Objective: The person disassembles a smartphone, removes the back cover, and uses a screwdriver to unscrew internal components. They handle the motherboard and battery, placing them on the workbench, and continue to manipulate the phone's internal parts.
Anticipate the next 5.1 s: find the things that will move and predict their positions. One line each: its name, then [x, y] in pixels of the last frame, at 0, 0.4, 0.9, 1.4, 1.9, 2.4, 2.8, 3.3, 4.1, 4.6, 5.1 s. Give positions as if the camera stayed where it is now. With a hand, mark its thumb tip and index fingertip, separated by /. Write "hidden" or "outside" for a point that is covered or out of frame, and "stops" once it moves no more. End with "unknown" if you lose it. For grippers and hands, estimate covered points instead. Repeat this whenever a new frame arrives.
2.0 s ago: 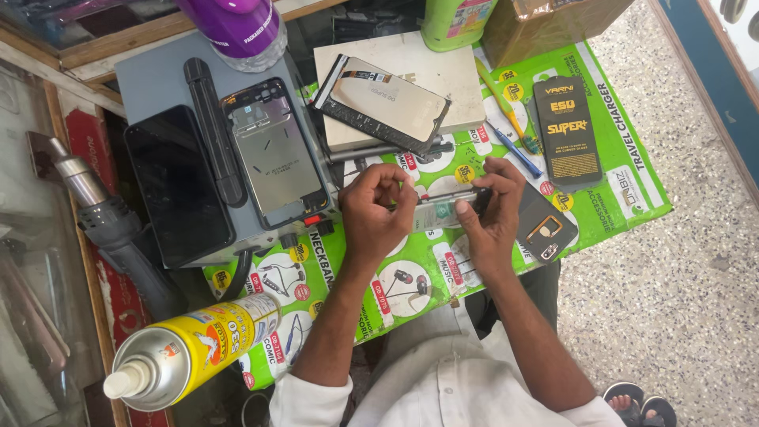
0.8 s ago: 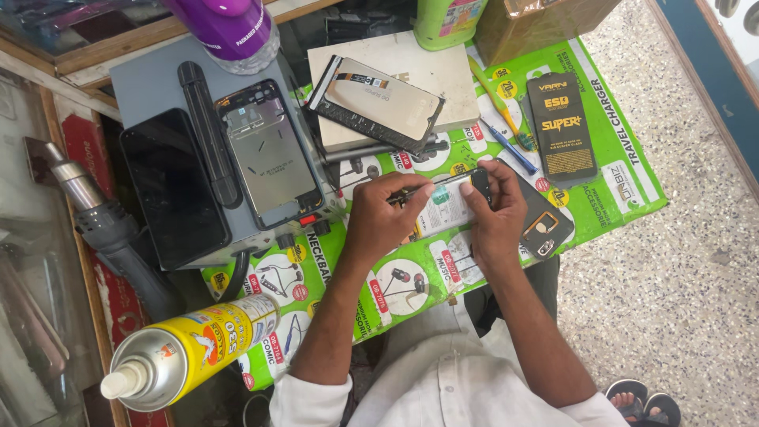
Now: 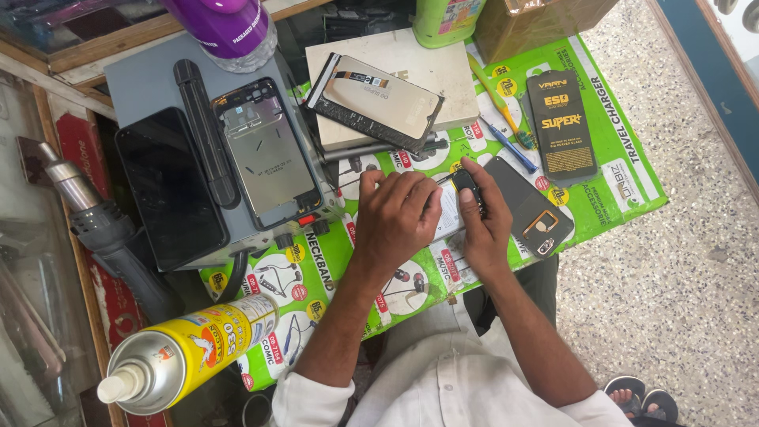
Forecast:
opened smartphone chassis: [446, 208] [442, 222] [433, 206] [438, 209] [430, 226] [420, 233] [420, 233] [426, 232] [451, 349] [466, 383] [479, 393]
white phone battery with green tab: [447, 209] [443, 220] [434, 197] [440, 201] [431, 211] [421, 218] [424, 207] [430, 213] [454, 332] [471, 364] [482, 377]
left hand: [437, 191]/[433, 188] [434, 195]/[427, 190] [415, 173]/[417, 187] [426, 178]/[419, 200] [417, 176]/[438, 166] [415, 172]/[434, 179] [415, 166]/[438, 177] [417, 169]/[443, 180] [443, 273]/[466, 289] [468, 302]/[495, 314] [479, 313]/[503, 331]
right hand: [464, 191]/[467, 162] [466, 189]/[480, 169] [462, 192]/[466, 182] [437, 201]/[443, 209] [426, 220]/[429, 224] [421, 226]/[434, 238] [418, 215]/[428, 233] [424, 220]/[435, 237] [452, 332]/[476, 358] [475, 364]/[500, 397] [489, 377]/[510, 410]

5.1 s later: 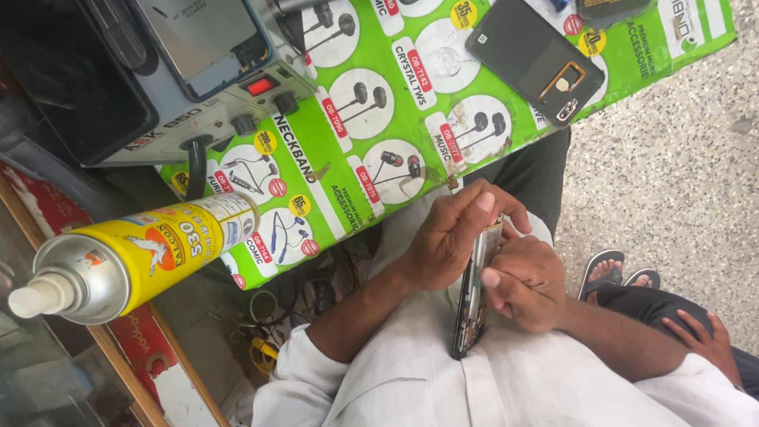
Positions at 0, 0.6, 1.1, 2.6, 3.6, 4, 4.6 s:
opened smartphone chassis: [476, 288] [478, 290] [478, 287] [484, 291] [483, 291] [481, 291] [465, 260]
white phone battery with green tab: [482, 270] [486, 271] [484, 271] [491, 276] [494, 278] [497, 277] [529, 265]
left hand: [483, 197]/[510, 220] [488, 198]/[515, 220] [492, 193]/[525, 200] [504, 206]/[537, 214] [504, 207]/[534, 217] [503, 206]/[534, 217] [446, 177]/[465, 205]
right hand: [489, 271]/[510, 305] [495, 272]/[517, 307] [482, 288]/[510, 291] [503, 277]/[529, 309] [512, 280]/[533, 309] [515, 281]/[537, 309] [581, 280]/[588, 294]

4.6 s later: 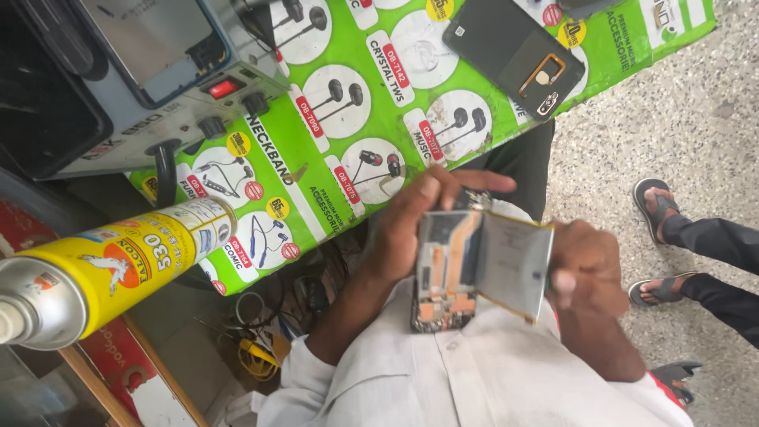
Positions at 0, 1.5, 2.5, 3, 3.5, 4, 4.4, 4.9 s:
opened smartphone chassis: [448, 263] [379, 113] [374, 99] [386, 99] [394, 102] [398, 106] stops
white phone battery with green tab: [515, 264] [430, 85] [696, 28] outside [634, 3] [650, 2] outside outside
left hand: [427, 179]/[447, 207] [389, 58]/[366, 42] [385, 41]/[345, 16] [399, 44]/[368, 14] [404, 48]/[374, 16] stops
right hand: [565, 279]/[573, 292] [399, 81]/[415, 56] outside outside outside [616, 34]/outside outside outside

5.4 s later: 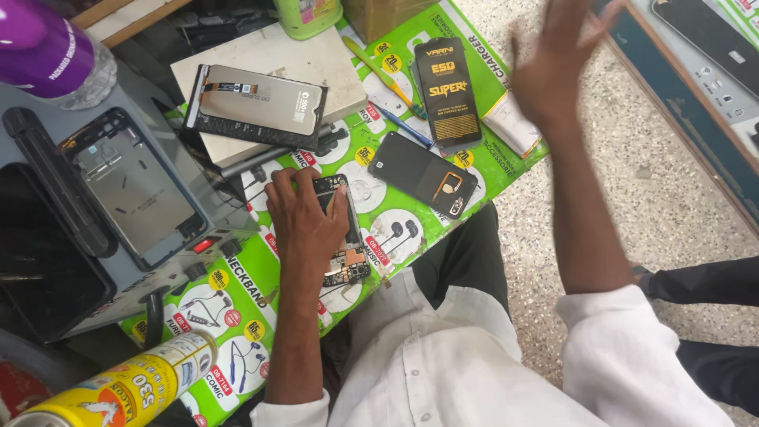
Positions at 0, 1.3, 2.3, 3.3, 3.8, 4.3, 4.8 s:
right hand: [503, 33]/outside [532, 40]/[535, 12] [551, 112]/[567, 79] [499, 35]/[538, 6] [483, 58]/[530, 9] [567, 27]/[550, 8] [490, 89]/[498, 59]

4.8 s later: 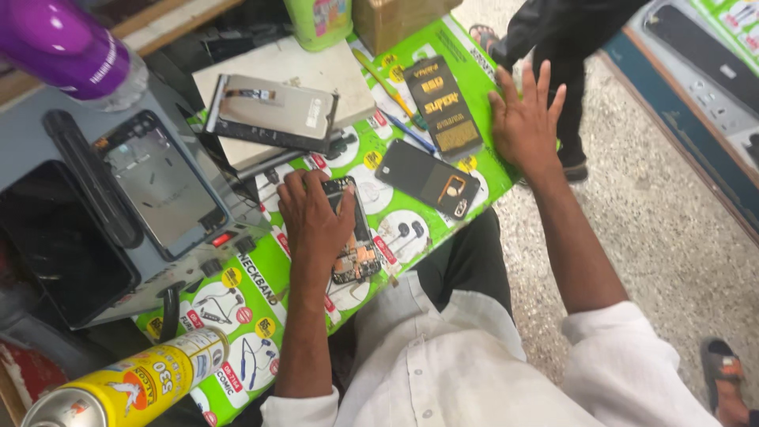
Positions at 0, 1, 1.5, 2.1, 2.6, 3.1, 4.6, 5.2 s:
opened smartphone chassis: [355, 231] [355, 230] [354, 229] [377, 220] [366, 217] [340, 178] [342, 196] [333, 195]
white phone battery with green tab: [515, 131] [515, 131] [515, 131] [532, 129] [469, 179] [488, 122] [480, 128] [480, 128]
left hand: [349, 190]/[323, 180] [349, 191]/[325, 179] [348, 189]/[321, 184] [373, 219]/[359, 177] [375, 247]/[362, 190] [349, 186]/[337, 160] [303, 174]/[359, 166] [286, 170]/[351, 168]
right hand: [491, 97]/[499, 69] [563, 48]/[526, 54] [519, 79]/[528, 71] [529, 120]/[556, 92] [475, 191]/[475, 166] [495, 120]/[509, 92] [363, 185]/[361, 178] [361, 234]/[345, 219]

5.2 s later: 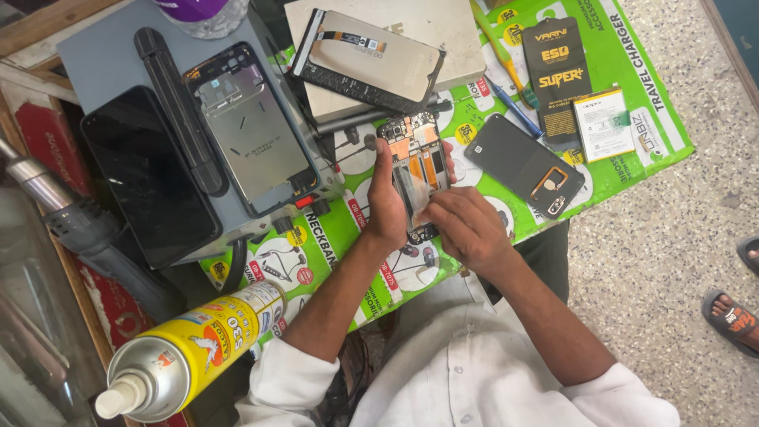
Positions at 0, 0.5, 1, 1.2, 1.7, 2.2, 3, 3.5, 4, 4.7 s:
left hand: [371, 141]/[441, 148] [381, 140]/[437, 137] [376, 146]/[440, 141] [385, 143]/[443, 142] [378, 136]/[438, 144] [359, 126]/[442, 146] [418, 181]/[429, 145] [383, 139]/[432, 136] [382, 138]/[431, 133] [400, 145]/[434, 145]
right hand: [438, 224]/[428, 207] [444, 194]/[450, 189] [418, 195]/[432, 166] [415, 180]/[420, 166] [413, 208]/[415, 200] [426, 250]/[425, 241] [444, 175]/[439, 160] [469, 232]/[457, 218] [439, 232]/[462, 202] [452, 230]/[447, 219]

